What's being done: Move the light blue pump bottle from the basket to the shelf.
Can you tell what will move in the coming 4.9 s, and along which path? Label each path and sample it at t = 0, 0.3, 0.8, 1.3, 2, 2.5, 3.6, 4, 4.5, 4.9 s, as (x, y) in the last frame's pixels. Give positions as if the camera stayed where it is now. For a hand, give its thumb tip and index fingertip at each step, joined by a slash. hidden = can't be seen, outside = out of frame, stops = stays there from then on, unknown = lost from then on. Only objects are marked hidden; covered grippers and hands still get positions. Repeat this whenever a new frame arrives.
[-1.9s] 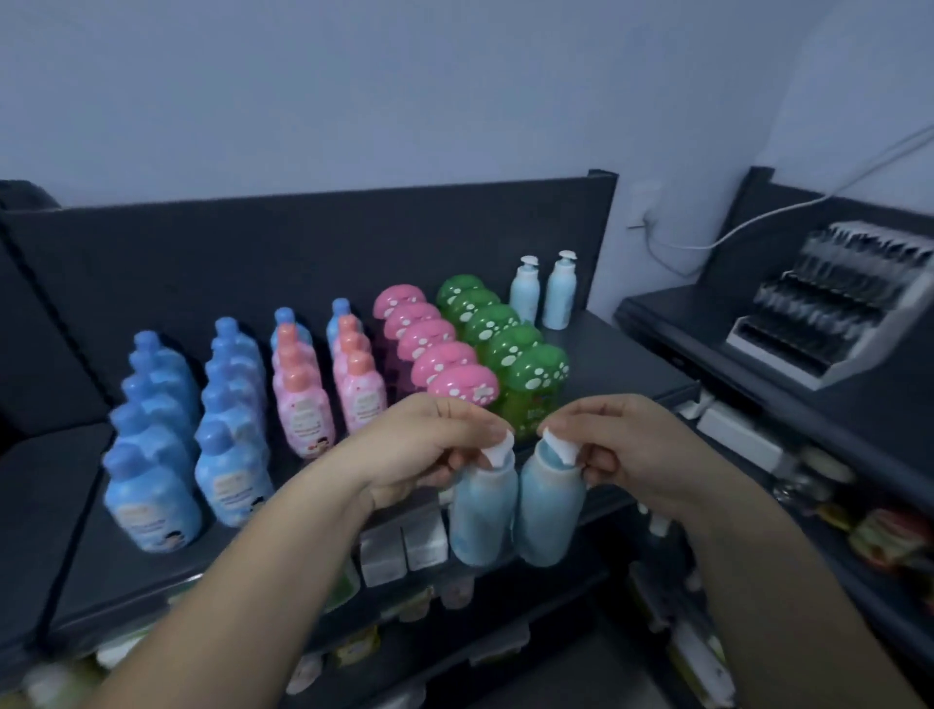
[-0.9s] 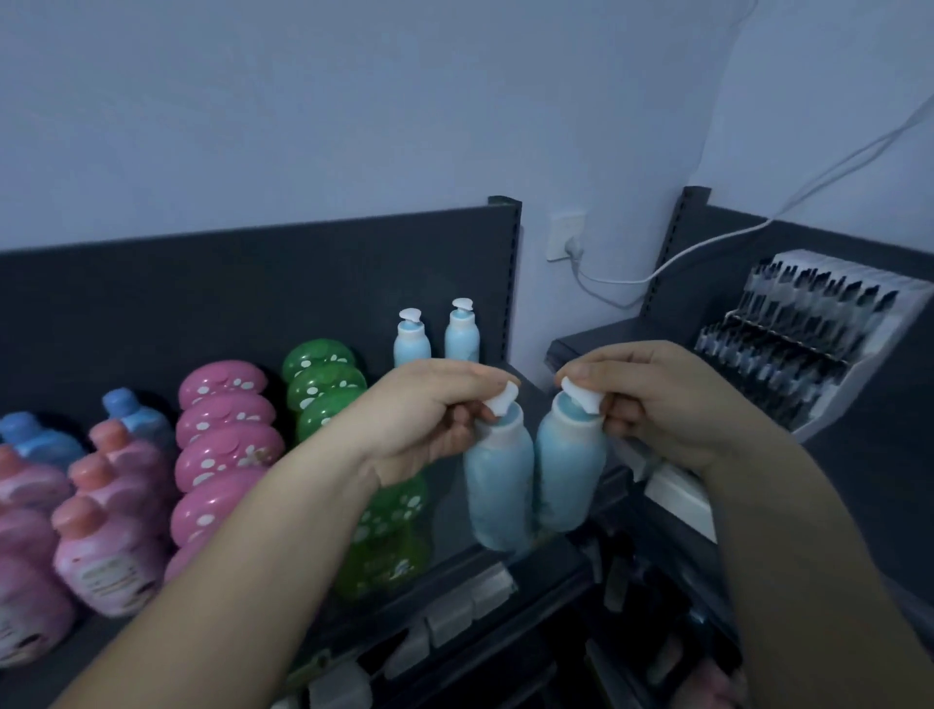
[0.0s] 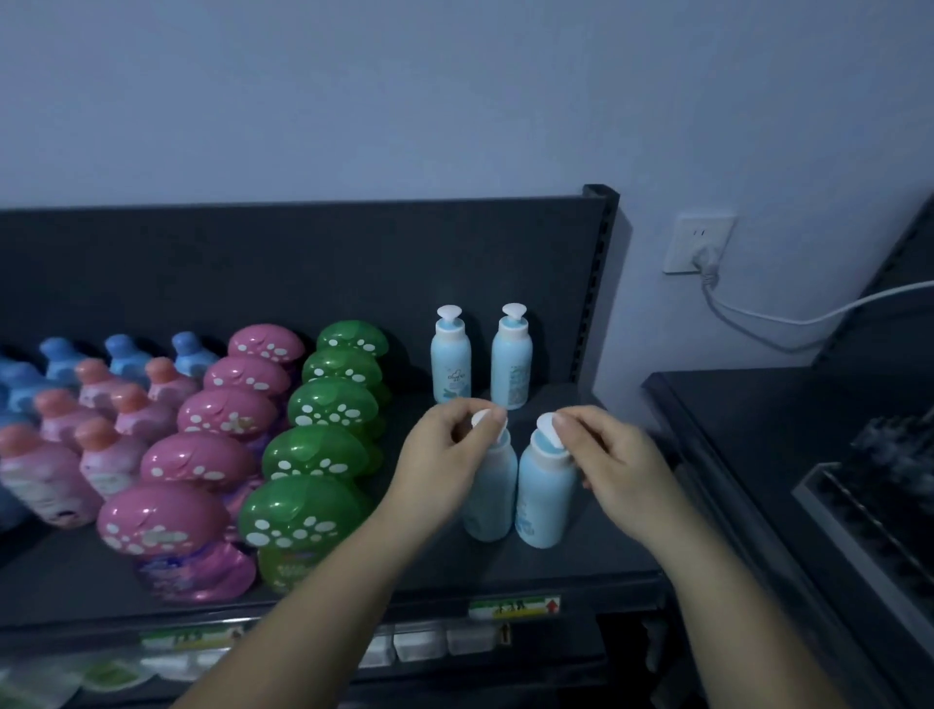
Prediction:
light blue pump bottle: (490, 482) (490, 467) (462, 397) (456, 377) (456, 376) (455, 368) (284, 462) hidden hidden hidden
light blue pump bottle: (544, 485) (547, 475) (524, 408) (515, 386) (516, 385) (518, 382) hidden hidden hidden hidden
left hand: (503, 412)/(507, 420) (515, 499)/(475, 438) (482, 428)/(452, 379) (474, 403)/(441, 360) (473, 403)/(443, 357) (468, 397)/(409, 342) outside outside unknown
right hand: (550, 421)/(544, 428) (526, 500)/(548, 419) (511, 420)/(538, 376) (505, 395)/(530, 356) (506, 394)/(532, 356) (496, 391)/(534, 333) outside outside unknown

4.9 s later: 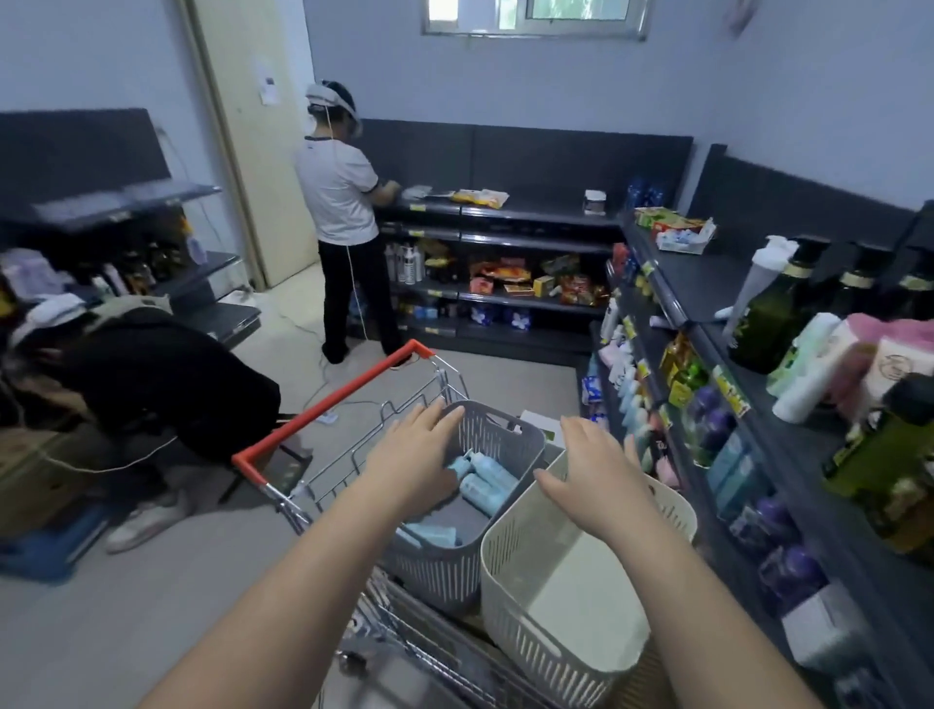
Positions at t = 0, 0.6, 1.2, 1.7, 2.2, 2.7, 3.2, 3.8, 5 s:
light blue pump bottle: (458, 468) (458, 468) (458, 468) (458, 468) (448, 485) (453, 468) (452, 479) (452, 477) (598, 473)
light blue pump bottle: (485, 494) (485, 494) (485, 494) (485, 494) (472, 510) (471, 480) (466, 485) (468, 479) (618, 488)
left hand: (451, 464)/(461, 397) (444, 458)/(444, 406) (445, 461)/(469, 434) (438, 494)/(454, 474) (439, 499)/(430, 489) (445, 467)/(437, 464) (450, 465)/(450, 475) (457, 465)/(456, 470) (626, 429)/(632, 434)
right hand: (534, 461)/(560, 413) (495, 440)/(508, 408) (483, 475)/(493, 464) (469, 501)/(498, 488) (469, 531)/(496, 521) (470, 477)/(487, 477) (471, 475)/(465, 480) (467, 469)/(464, 468) (658, 463)/(646, 458)

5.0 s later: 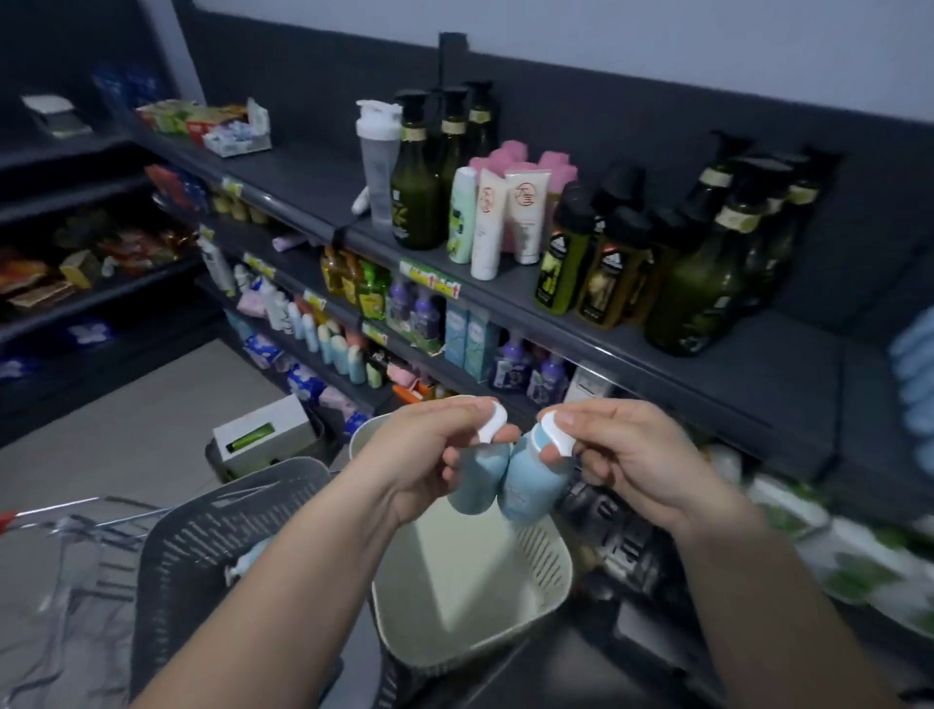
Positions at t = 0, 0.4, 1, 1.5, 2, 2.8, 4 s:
light blue pump bottle: (479, 471) (912, 608) outside outside hidden hidden outside
light blue pump bottle: (534, 475) outside outside outside outside hidden outside
left hand: (491, 409)/(499, 408) (876, 519)/(871, 507) outside outside outside unknown
right hand: (554, 419)/(536, 422) outside outside outside unknown

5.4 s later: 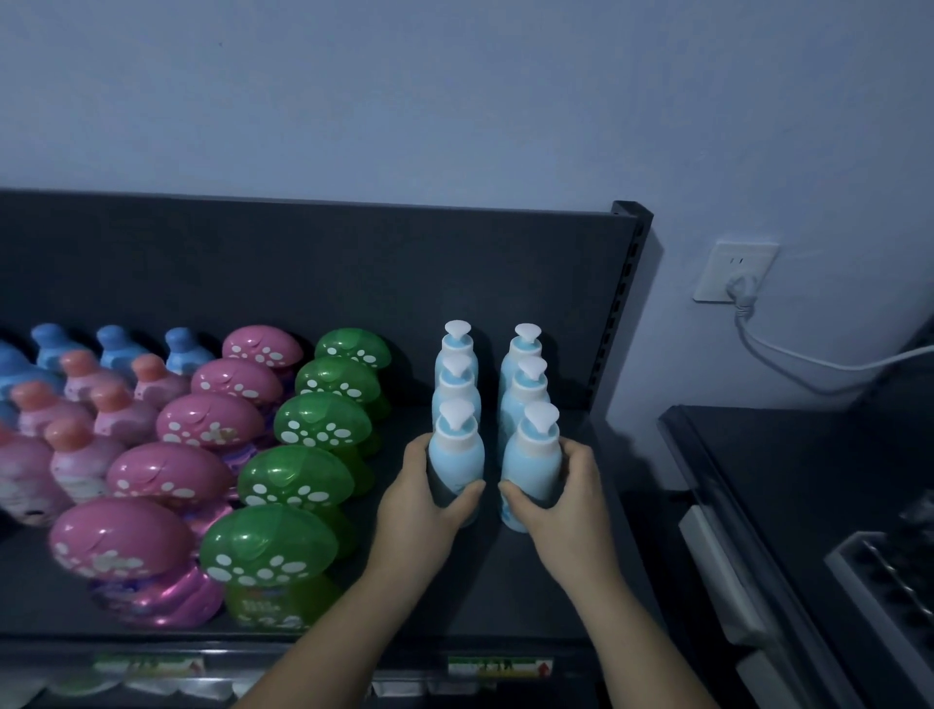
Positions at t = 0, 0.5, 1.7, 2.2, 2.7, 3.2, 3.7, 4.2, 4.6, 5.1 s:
left hand: (481, 488)/(446, 441) (465, 465)/(402, 377) outside unknown
right hand: (500, 489)/(546, 444) (508, 470)/(551, 380) outside outside unknown

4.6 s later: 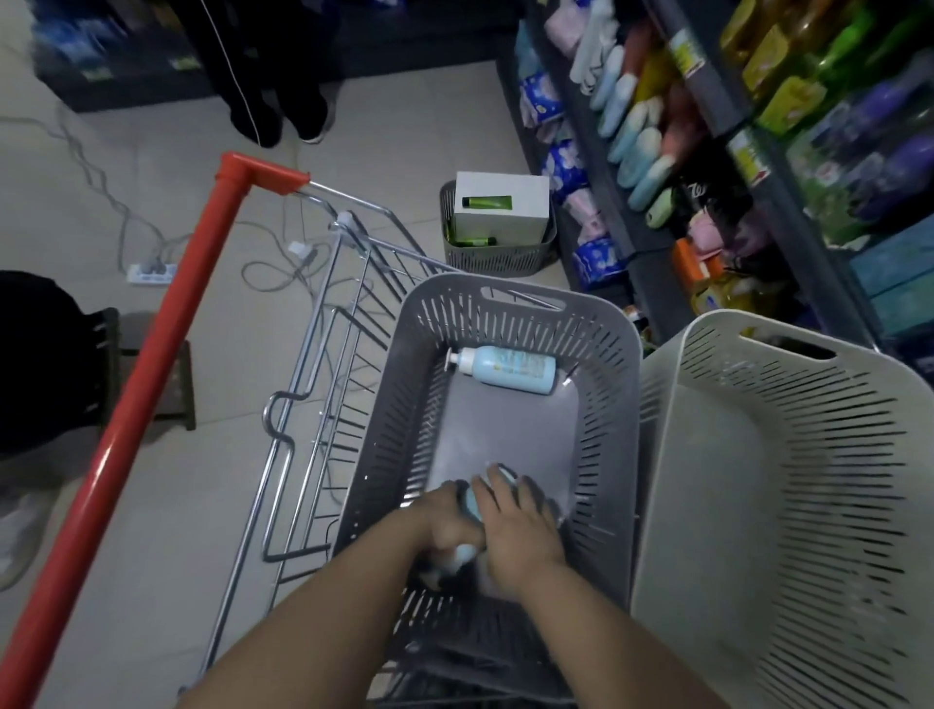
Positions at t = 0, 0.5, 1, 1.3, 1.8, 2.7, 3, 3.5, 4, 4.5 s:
light blue pump bottle: (473, 509) (482, 436) (495, 453) (496, 462) (465, 455) (444, 438) (446, 445) (453, 449) (556, 514) outside
light blue pump bottle: (508, 368) (508, 368) (491, 363) (521, 366) (540, 380) (511, 428) (504, 424) (500, 443) (661, 520) outside
left hand: (485, 533)/(464, 494) (500, 431)/(485, 446) (499, 461)/(502, 436) (498, 465)/(497, 445) (451, 473)/(466, 439) (457, 445)/(446, 436) (461, 441)/(446, 441) (463, 430)/(460, 432) (620, 456)/(623, 474) outside
right hand: (495, 557)/(478, 472) (478, 459)/(475, 431) (501, 384)/(500, 352) (457, 384)/(450, 337) (481, 406)/(477, 394) (525, 442)/(508, 415) (485, 429)/(494, 410) (506, 429)/(495, 434) (766, 503)/(717, 497) unknown

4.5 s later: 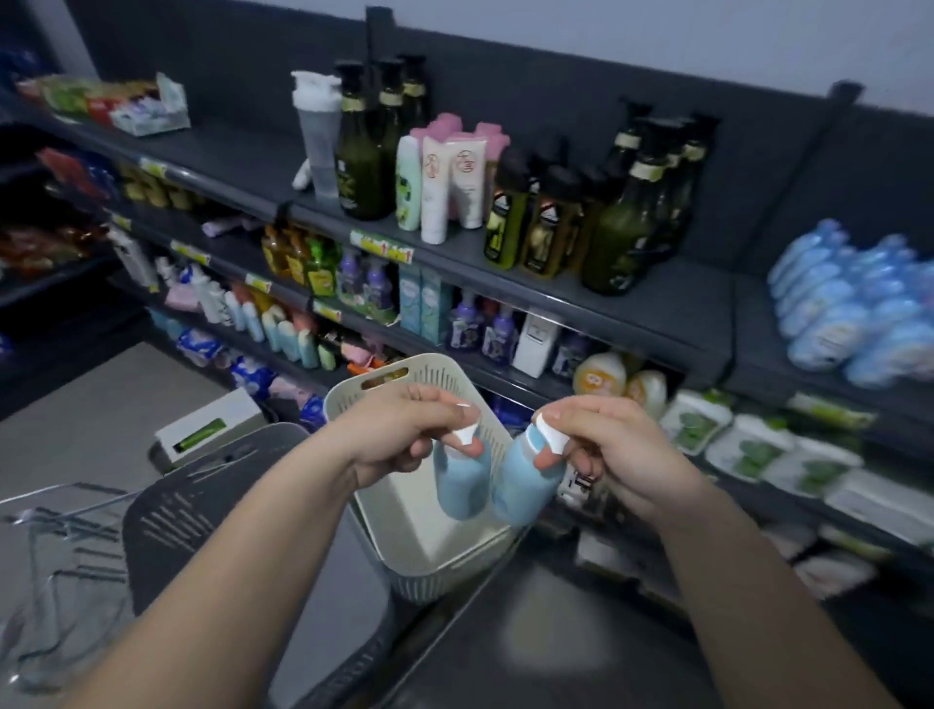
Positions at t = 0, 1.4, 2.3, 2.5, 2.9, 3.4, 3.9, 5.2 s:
light blue pump bottle: (463, 472) outside outside outside outside outside outside outside
light blue pump bottle: (528, 474) outside outside outside outside outside outside outside
left hand: (472, 417)/(472, 421) outside outside outside outside outside outside outside
right hand: (545, 415)/(532, 426) outside outside outside outside outside outside outside

